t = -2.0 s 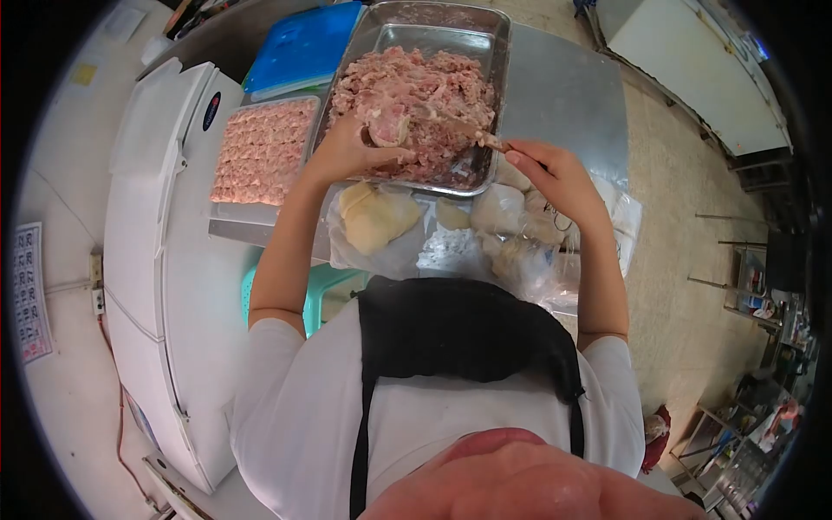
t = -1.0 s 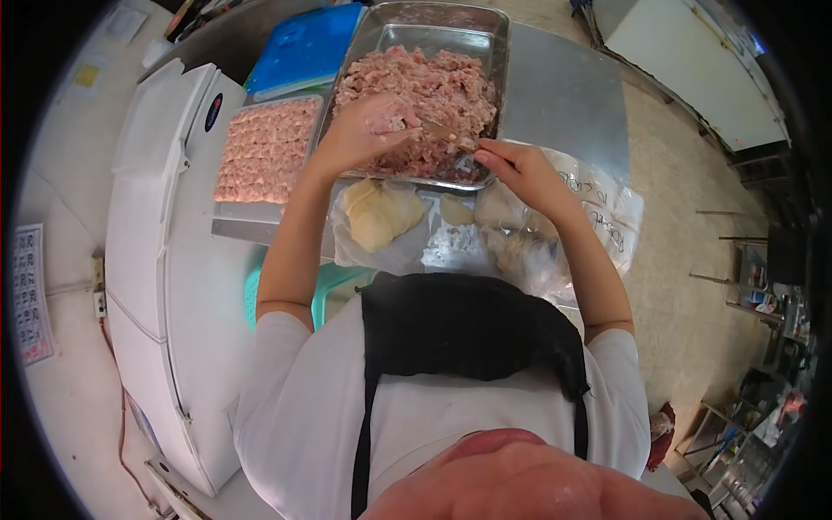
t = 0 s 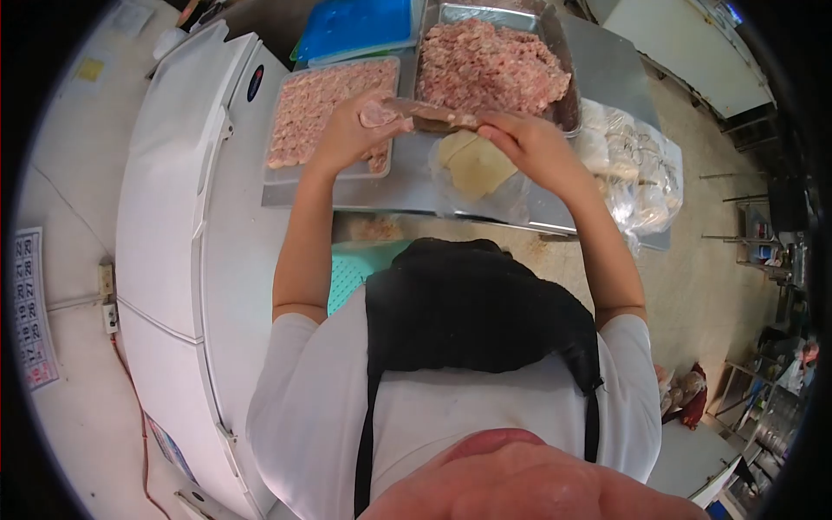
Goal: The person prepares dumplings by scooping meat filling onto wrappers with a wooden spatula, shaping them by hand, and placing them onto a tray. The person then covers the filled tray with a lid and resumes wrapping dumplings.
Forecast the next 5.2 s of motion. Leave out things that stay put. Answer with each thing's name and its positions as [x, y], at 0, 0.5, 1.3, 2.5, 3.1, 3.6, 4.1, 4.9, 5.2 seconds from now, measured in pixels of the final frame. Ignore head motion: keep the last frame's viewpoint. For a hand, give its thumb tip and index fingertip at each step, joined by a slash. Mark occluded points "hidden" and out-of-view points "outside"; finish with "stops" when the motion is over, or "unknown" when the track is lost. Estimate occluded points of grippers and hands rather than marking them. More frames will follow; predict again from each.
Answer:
wooden spatula: [439, 116] [514, 169] [569, 118] [513, 96] [492, 51] [517, 64] [566, 85] [568, 87] [541, 96]
meat dumpling in round wrapper: [377, 114] [351, 160] hidden hidden hidden hidden hidden hidden hidden
meat dumpling in round wrapper: hidden hidden hidden [485, 141] [469, 54] [456, 58] [507, 59] [503, 68] [498, 90]
left hand: [405, 130]/[392, 97] [357, 169]/[343, 133] [413, 154]/[409, 137] [489, 147]/[492, 140] [435, 32]/[466, 35] [415, 28]/[456, 34] [526, 72]/[520, 31] [523, 80]/[502, 54] [516, 104]/[509, 71]
right hand: [486, 133]/[484, 119] [533, 205]/[532, 201] [597, 150]/[587, 164] [524, 97]/[536, 107] [512, 75]/[510, 70] [553, 89]/[550, 76] [588, 86]/[575, 87] [593, 97]/[588, 90] [575, 111]/[564, 99]

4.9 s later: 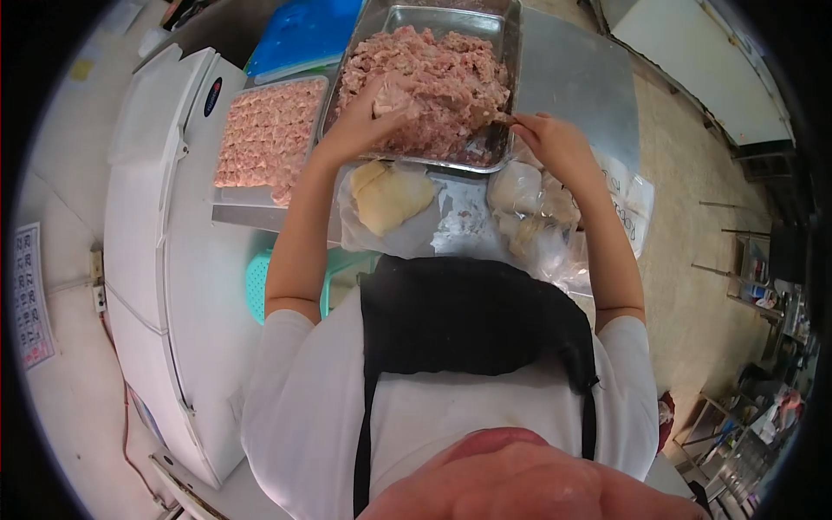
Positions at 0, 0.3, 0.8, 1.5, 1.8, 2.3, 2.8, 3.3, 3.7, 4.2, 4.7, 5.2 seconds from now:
wooden spatula: [484, 116] [417, 142] [286, 185] [394, 188] [405, 157] [477, 134] [462, 145] [492, 137] [467, 136] [396, 128] [468, 156] [419, 107]
meat dumpling in round wrapper: [393, 101] [371, 136] [261, 175] [264, 186] hidden hidden hidden hidden hidden hidden hidden hidden
meat dumpling in round wrapper: hidden hidden hidden hidden hidden hidden hidden [382, 199] [353, 174] [314, 121] [303, 110] [391, 90]
left hand: [411, 116]/[400, 82] [389, 153]/[391, 109] [279, 196]/[282, 158] [267, 200]/[259, 166] [274, 199]/[265, 159] [345, 189]/[349, 166] [383, 196]/[380, 179] [384, 210]/[386, 189] [337, 172]/[341, 156] [291, 109]/[313, 99] [287, 102]/[303, 88] [348, 73]/[390, 65]
right hand: [515, 127]/[515, 117] [454, 161]/[452, 140] [323, 204]/[328, 181] [406, 223]/[410, 209] [432, 195]/[437, 188] [493, 132]/[504, 131] [490, 151]/[494, 150] [504, 141]/[525, 145] [486, 140]/[507, 146] [409, 136]/[419, 145] [476, 156]/[501, 161] [425, 121]/[432, 115]

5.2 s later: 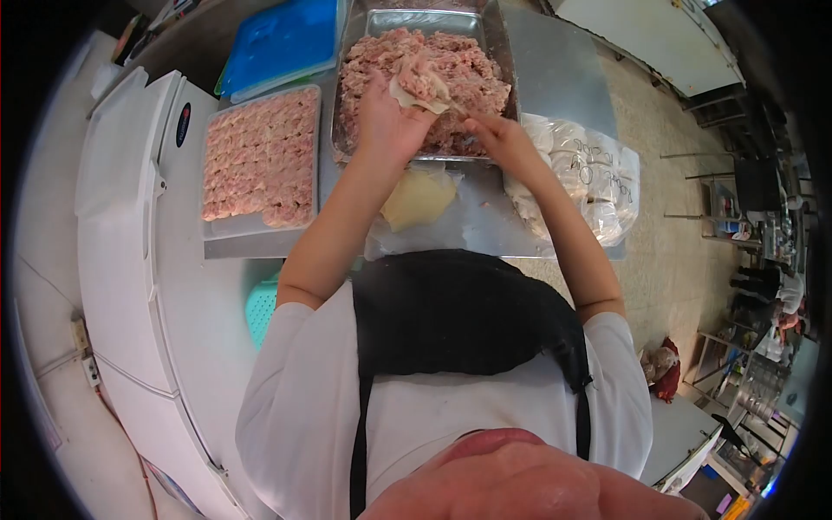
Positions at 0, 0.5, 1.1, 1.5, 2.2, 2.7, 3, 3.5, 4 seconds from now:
wooden spatula: [451, 105] [492, 98] [502, 106] [465, 112] [322, 188] [294, 199] [398, 184] [416, 162] [463, 133]
meat dumpling in round wrapper: [419, 90] [429, 96] [451, 101] [424, 108] [291, 179] [229, 209] [244, 215] hidden hidden
left hand: [373, 73]/[413, 65] [390, 65]/[417, 60] [480, 124]/[480, 81] [454, 121]/[434, 100] [313, 196]/[309, 156] [245, 224]/[233, 191] [247, 226]/[234, 198] [265, 216]/[254, 184] [375, 184]/[369, 176]
right hand: [464, 118]/[461, 113] [527, 119]/[523, 102] [549, 128]/[535, 114] [511, 125]/[506, 112] [369, 198]/[368, 173] [321, 220]/[326, 196] [414, 213]/[423, 197] [441, 186]/[448, 180] [489, 129]/[504, 131]

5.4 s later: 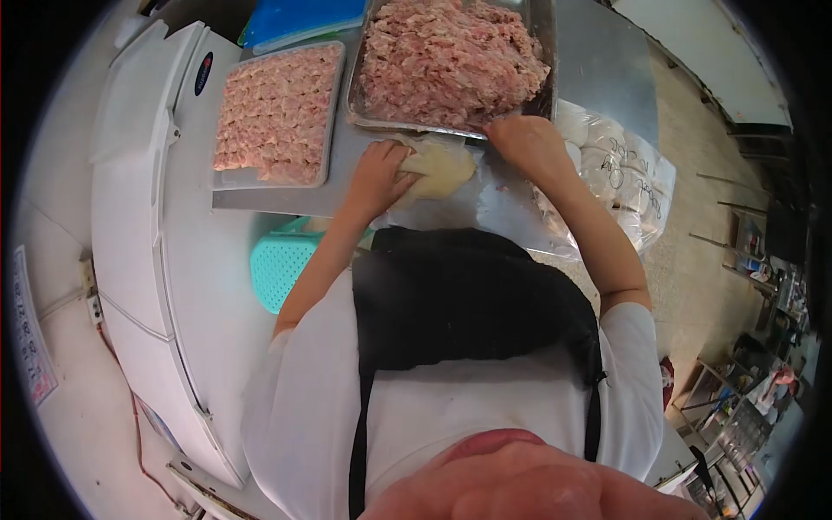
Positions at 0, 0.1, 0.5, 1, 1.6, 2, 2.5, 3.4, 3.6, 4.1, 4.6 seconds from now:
wooden spatula: [476, 126] [478, 125] [479, 127] [433, 117] [426, 97] [424, 88] [440, 77] [527, 76] [515, 90] [519, 85] [449, 108]
meat dumpling in round wrapper: hidden [408, 158] [390, 151] [368, 149] [313, 105] [410, 141] [389, 52] [480, 62] [476, 80] [447, 71] [385, 99]
left hand: [411, 175]/[412, 150] [402, 169]/[405, 149] [383, 158]/[386, 138] [360, 156]/[361, 141] [293, 103]/[322, 86] [395, 129]/[415, 117] [332, 35]/[382, 27] [503, 74]/[501, 17] [493, 100]/[505, 70] [473, 92]/[453, 55] [411, 129]/[396, 101]
right hand: [496, 133]/[504, 137] [498, 126]/[510, 136] [490, 133]/[508, 141] [441, 116]/[466, 121] [438, 101]/[455, 109] [444, 97]/[448, 107] [469, 100]/[470, 88] [581, 116]/[569, 107] [564, 124]/[550, 106] [558, 105]/[551, 92] [513, 130]/[514, 110]

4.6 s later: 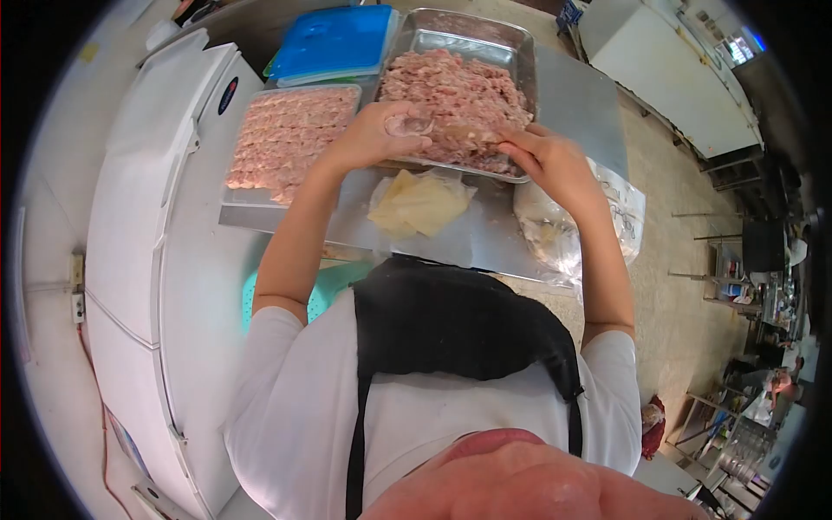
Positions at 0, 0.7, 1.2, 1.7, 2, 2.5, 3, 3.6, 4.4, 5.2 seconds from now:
wooden spatula: [458, 134] [335, 169] [407, 175] [418, 163] [404, 123] [413, 121] [459, 131] [413, 152] [413, 151] [430, 112]
meat dumpling in round wrapper: [407, 125] [239, 172] [262, 190] hidden hidden hidden hidden hidden hidden hidden
meat dumpling in round wrapper: hidden hidden hidden hidden hidden hidden hidden hidden [404, 182] [392, 98]
left hand: [426, 150]/[415, 128] [251, 192]/[247, 159] [260, 197]/[253, 161] [258, 194]/[257, 166] [263, 191]/[255, 171] [323, 176]/[311, 143] [384, 140]/[391, 106] [416, 191]/[415, 182] [393, 185]/[401, 182] [345, 75]/[394, 74]
right hand: [506, 150]/[507, 137] [363, 193]/[371, 176] [424, 207]/[423, 197] [437, 174]/[449, 180] [432, 133]/[437, 130] [447, 125]/[446, 124] [486, 137]/[492, 140] [432, 156]/[433, 156] [415, 153]/[433, 154] [453, 134]/[458, 133]

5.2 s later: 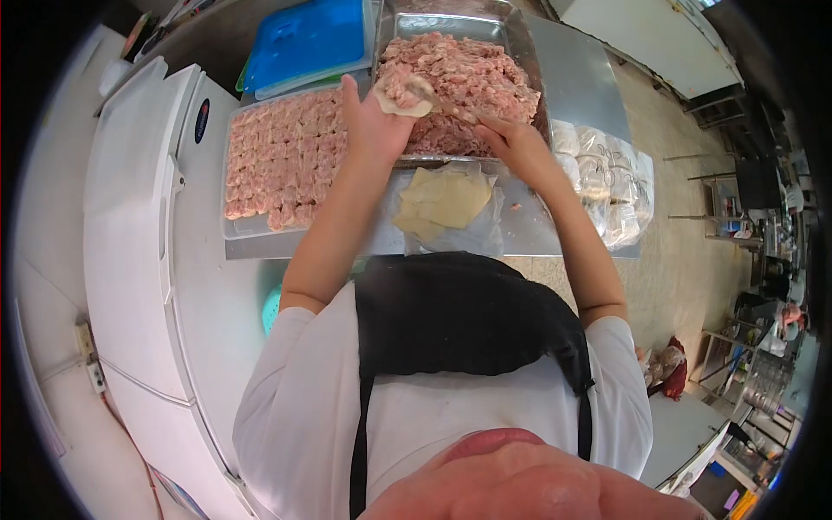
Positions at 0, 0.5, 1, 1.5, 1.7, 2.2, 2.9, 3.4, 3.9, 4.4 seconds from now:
wooden spatula: [450, 108] [424, 115] [488, 112] [507, 119] [542, 133] [501, 152] [373, 181] [425, 186] [466, 151] [491, 150]
meat dumpling in round wrapper: [403, 96] [392, 93] [449, 100] [456, 110] [469, 119] [430, 141] [225, 214] [258, 218] hidden hidden
left hand: [346, 78]/[398, 68] [352, 66]/[397, 63] [475, 124]/[480, 77] [476, 127]/[457, 109] [496, 139]/[477, 101] [456, 161]/[438, 140] [233, 227]/[221, 205] [261, 222]/[243, 189] [253, 218]/[243, 193] [420, 193]/[418, 180]
right hand: [479, 130]/[482, 127] [469, 147]/[475, 135] [538, 147]/[529, 148] [548, 144]/[542, 130] [567, 143]/[562, 136] [549, 170]/[543, 151] [418, 209]/[421, 187] [455, 217]/[462, 203] [500, 173]/[505, 171] [512, 158]/[514, 157]

